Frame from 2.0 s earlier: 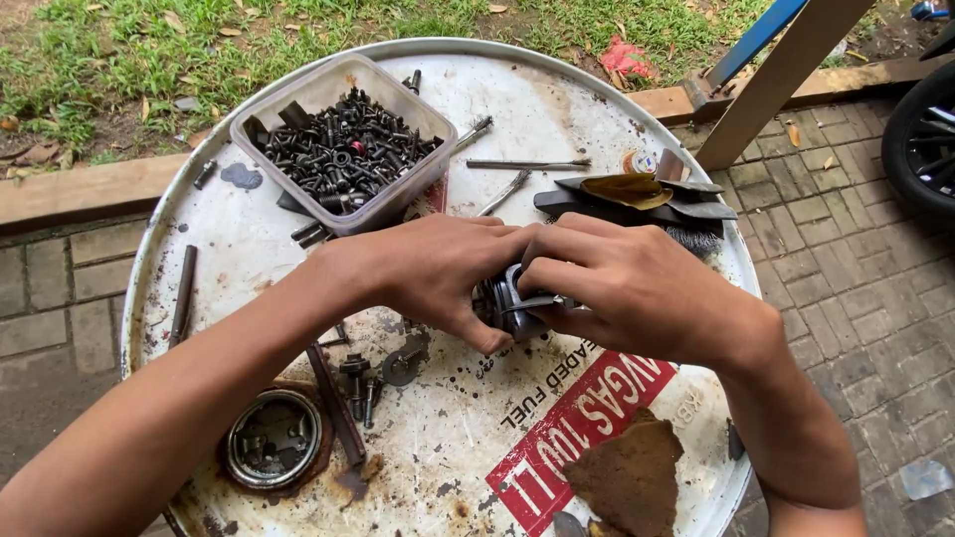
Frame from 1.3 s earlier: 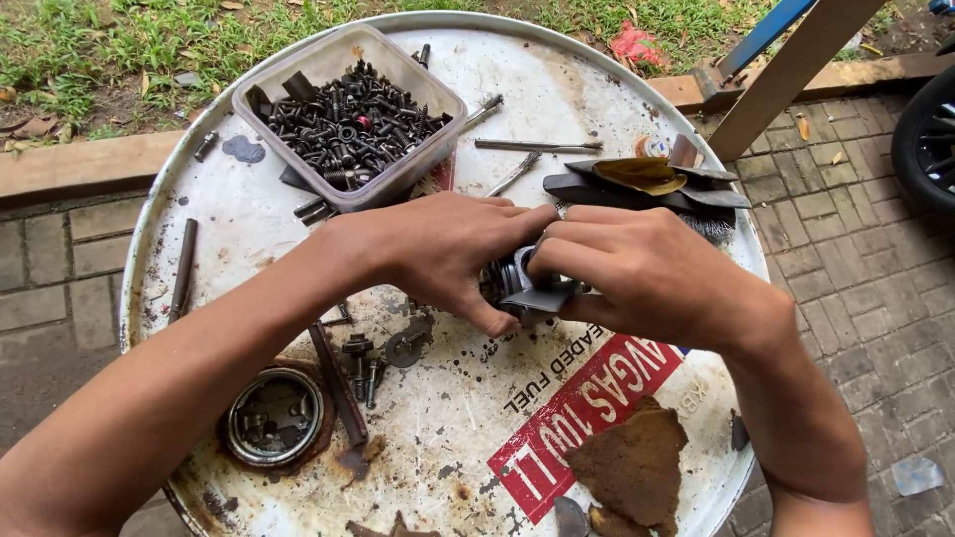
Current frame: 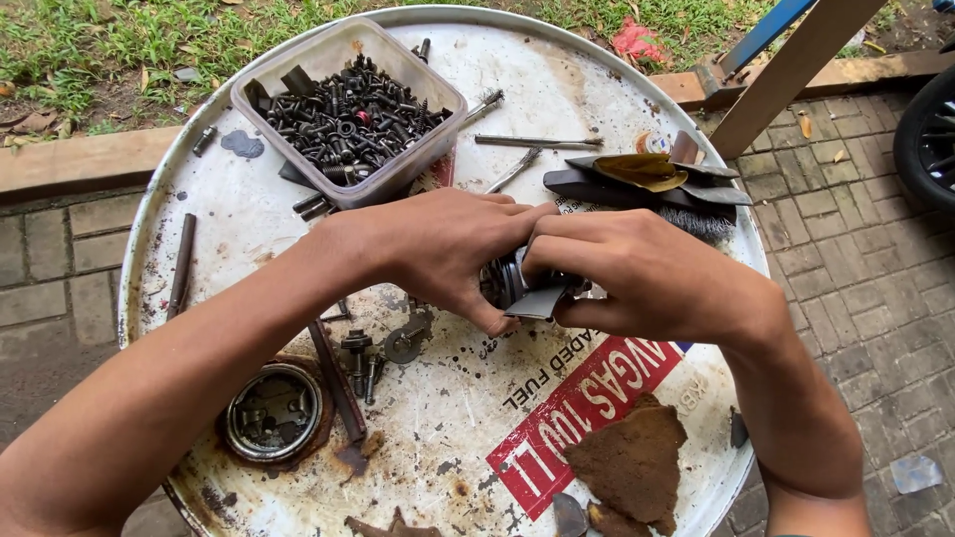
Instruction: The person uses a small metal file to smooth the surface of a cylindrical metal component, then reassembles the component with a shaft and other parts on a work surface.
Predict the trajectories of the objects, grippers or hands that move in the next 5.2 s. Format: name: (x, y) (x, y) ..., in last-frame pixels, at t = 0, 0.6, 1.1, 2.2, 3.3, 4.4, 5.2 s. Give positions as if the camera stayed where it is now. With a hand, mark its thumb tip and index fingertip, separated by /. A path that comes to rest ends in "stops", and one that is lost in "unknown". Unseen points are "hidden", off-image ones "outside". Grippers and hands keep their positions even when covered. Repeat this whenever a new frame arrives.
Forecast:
dark gray piece of sandpaper: (542, 298) (522, 297) (538, 289) (577, 232) (567, 295) (549, 285) (541, 290)
left hand: (501, 337)/(539, 246) (503, 338)/(529, 258) (506, 337)/(561, 241) (506, 333)/(540, 240) (512, 336)/(547, 237) (514, 336)/(564, 201) (513, 333)/(556, 213)
right hand: (545, 312)/(532, 280) (525, 308)/(533, 278) (547, 306)/(557, 280) (555, 247)/(555, 249) (545, 291)/(563, 280) (533, 306)/(524, 274) (528, 296)/(531, 276)

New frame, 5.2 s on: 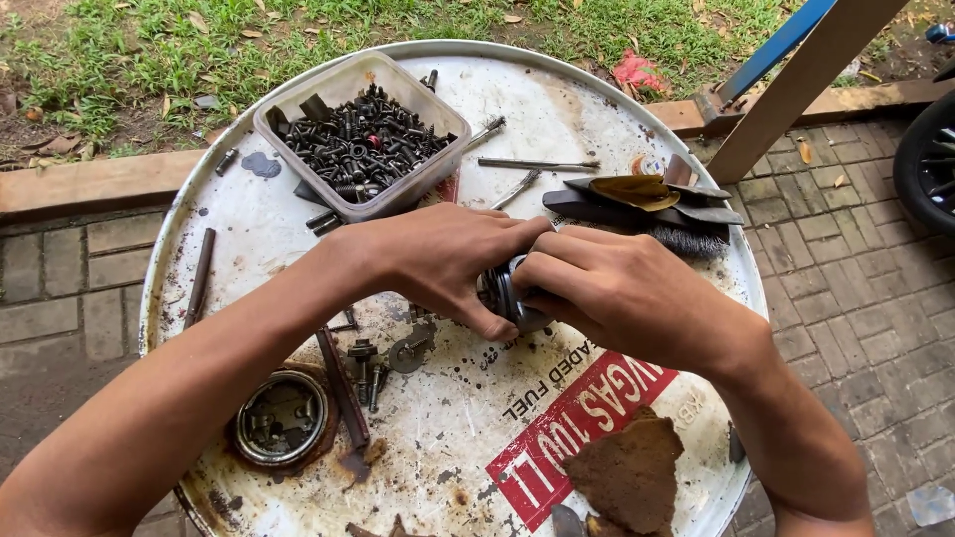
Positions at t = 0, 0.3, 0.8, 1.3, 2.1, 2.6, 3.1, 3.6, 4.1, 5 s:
dark gray piece of sandpaper: (537, 298) (551, 286) (566, 274) (550, 292) (554, 291) (546, 293) (554, 287) (546, 291) (554, 284) (544, 292)
left hand: (512, 342)/(554, 229) (514, 342)/(537, 264) (508, 339)/(546, 248) (511, 341)/(540, 254) (515, 340)/(533, 253) (512, 342)/(533, 267) (513, 336)/(555, 220) (506, 341)/(536, 267) (515, 338)/(542, 253) (510, 342)/(522, 282)
right hand: (526, 305)/(528, 286) (528, 303)/(528, 283) (562, 297)/(542, 276) (530, 303)/(528, 287) (529, 302)/(530, 285) (520, 312)/(517, 284) (530, 304)/(531, 284) (525, 311)/(516, 282) (532, 301)/(528, 276) (518, 310)/(511, 290)

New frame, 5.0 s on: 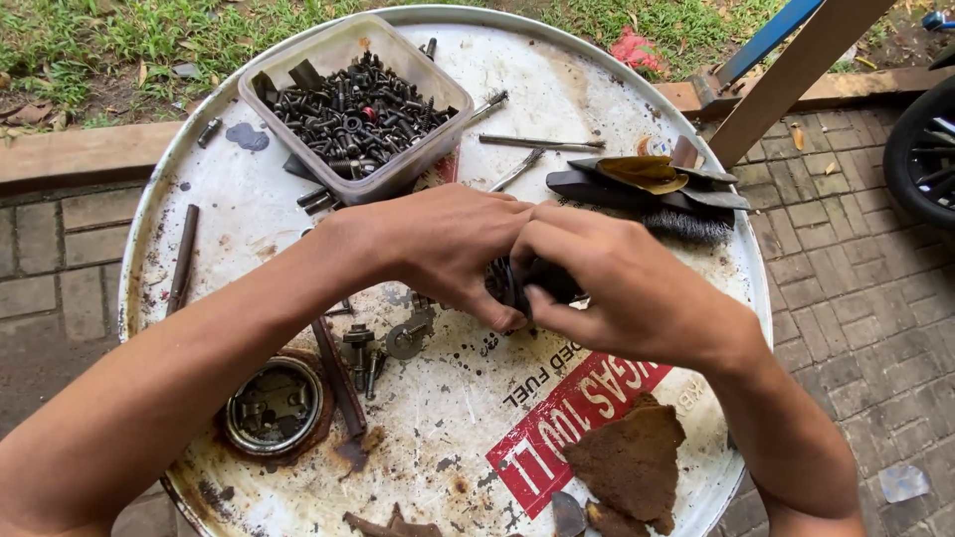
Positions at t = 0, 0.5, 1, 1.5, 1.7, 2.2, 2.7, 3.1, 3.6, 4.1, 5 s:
dark gray piece of sandpaper: (552, 280) (561, 277) (573, 272) (605, 230) (599, 233) (543, 277) (543, 288) (552, 279) (674, 210) (691, 206) (711, 227)
cylindrical metal pump head with shaft: (513, 282) (516, 284) (522, 282) (532, 277) (535, 279) (531, 286) (528, 284) (529, 283) (531, 265) stops
left hand: (515, 331)/(527, 268) (518, 330)/(539, 258) (518, 330)/(551, 237) (512, 336)/(561, 231) (524, 339)/(548, 237) (523, 331)/(531, 274) (523, 333)/(550, 267) (519, 321)/(538, 260) (541, 271)/(560, 186) (525, 203)/(545, 150) (585, 176)/(572, 151)
right hand: (525, 298)/(518, 278) (533, 296)/(530, 279) (546, 294)/(549, 283) (568, 238)/(576, 218) (564, 250)/(572, 227) (539, 305)/(550, 277) (543, 309)/(553, 281) (548, 307)/(547, 275) (648, 231)/(643, 213) (663, 231)/(659, 210) (682, 257)/(681, 235)

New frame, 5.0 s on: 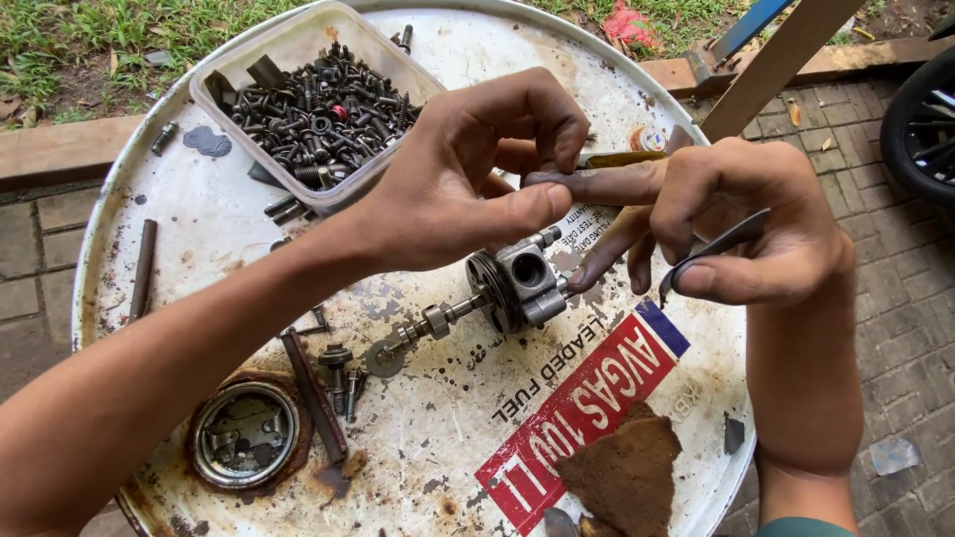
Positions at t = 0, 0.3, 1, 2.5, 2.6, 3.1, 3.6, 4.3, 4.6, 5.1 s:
dark gray piece of sandpaper: (718, 246) (711, 251) (752, 203) (760, 221) (759, 223) (751, 237) (763, 237) (748, 260) (744, 278) (755, 305)
left hand: (573, 199)/(559, 165) (568, 200)/(561, 167) (546, 167)/(540, 108) (553, 167)/(550, 124) (551, 164)/(550, 124) (492, 86)/(526, 117) (524, 140)/(544, 104) (551, 182)/(543, 130) (548, 182)/(551, 137) (578, 210)/(555, 145)
right hand: (685, 281)/(683, 253) (681, 284)/(680, 260) (771, 169)/(736, 176) (786, 183)/(731, 197) (783, 181)/(730, 199) (775, 208)/(730, 211) (789, 192)/(737, 205) (763, 215)/(728, 231) (760, 249)/(727, 249) (774, 275)/(748, 276)

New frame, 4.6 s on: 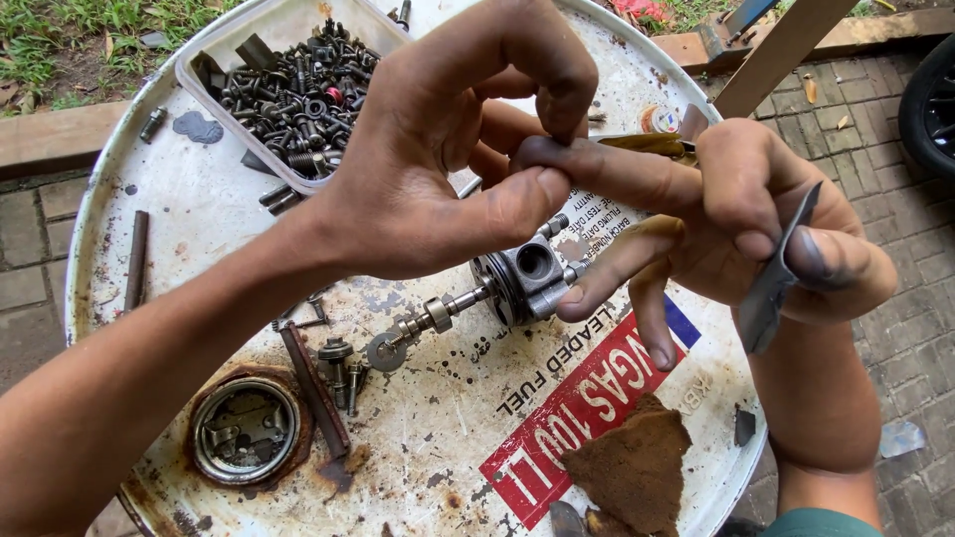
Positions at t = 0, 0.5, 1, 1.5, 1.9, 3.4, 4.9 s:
dark gray piece of sandpaper: (774, 277) (787, 307) (783, 300) (781, 301) (798, 321) (681, 330) (681, 275)
left hand: (556, 169)/(560, 120) (591, 203)/(565, 128) (590, 203)/(580, 148) (572, 182)/(565, 152) (593, 204)/(579, 173) (509, 128)/(543, 141) (558, 90)/(556, 86)
right hand: (797, 246)/(755, 243) (813, 276)/(778, 274) (802, 259)/(760, 255) (813, 270)/(768, 258) (823, 285)/(772, 271) (681, 341)/(665, 333) (664, 290)/(655, 265)

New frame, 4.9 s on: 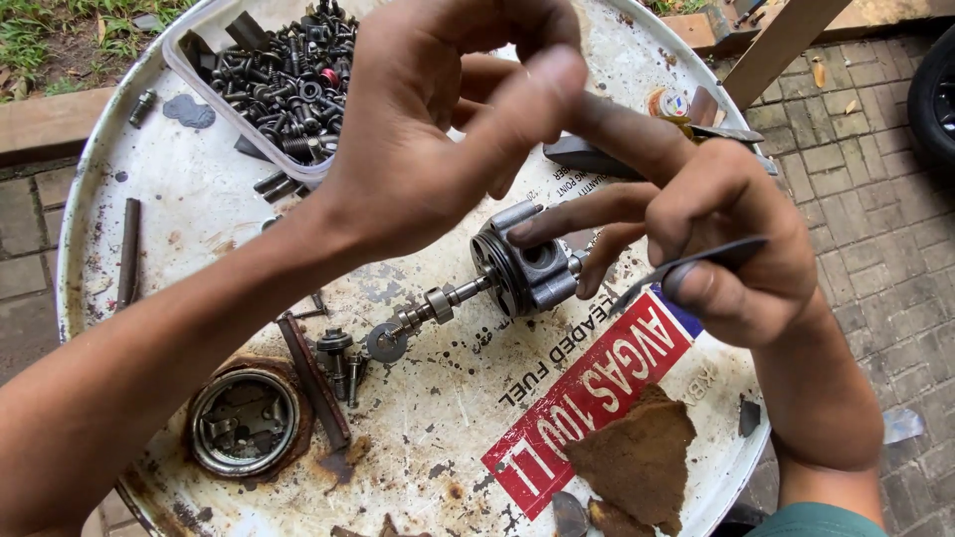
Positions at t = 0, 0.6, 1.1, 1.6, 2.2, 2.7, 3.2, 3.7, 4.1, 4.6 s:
dark gray piece of sandpaper: (697, 264) (684, 233) (690, 184) (674, 197) (672, 208) (699, 193) (674, 202) (698, 197) (693, 195) (688, 196)
left hand: (569, 64)/(566, 60) (548, 121)/(557, 109) (569, 128)/(578, 86) (596, 125)/(586, 100) (599, 142)/(586, 104) (586, 113)/(608, 89) (601, 129)/(584, 101) (598, 128)/(604, 99) (591, 126)/(589, 103) (604, 146)/(586, 117)
right hand: (679, 280)/(668, 253) (655, 240)/(653, 208) (655, 179)/(661, 155) (641, 199)/(652, 178) (640, 215)/(648, 192) (677, 194)/(682, 165) (644, 209)/(649, 184) (671, 199)/(676, 172) (668, 203)/(673, 176) (665, 205)/(669, 181)

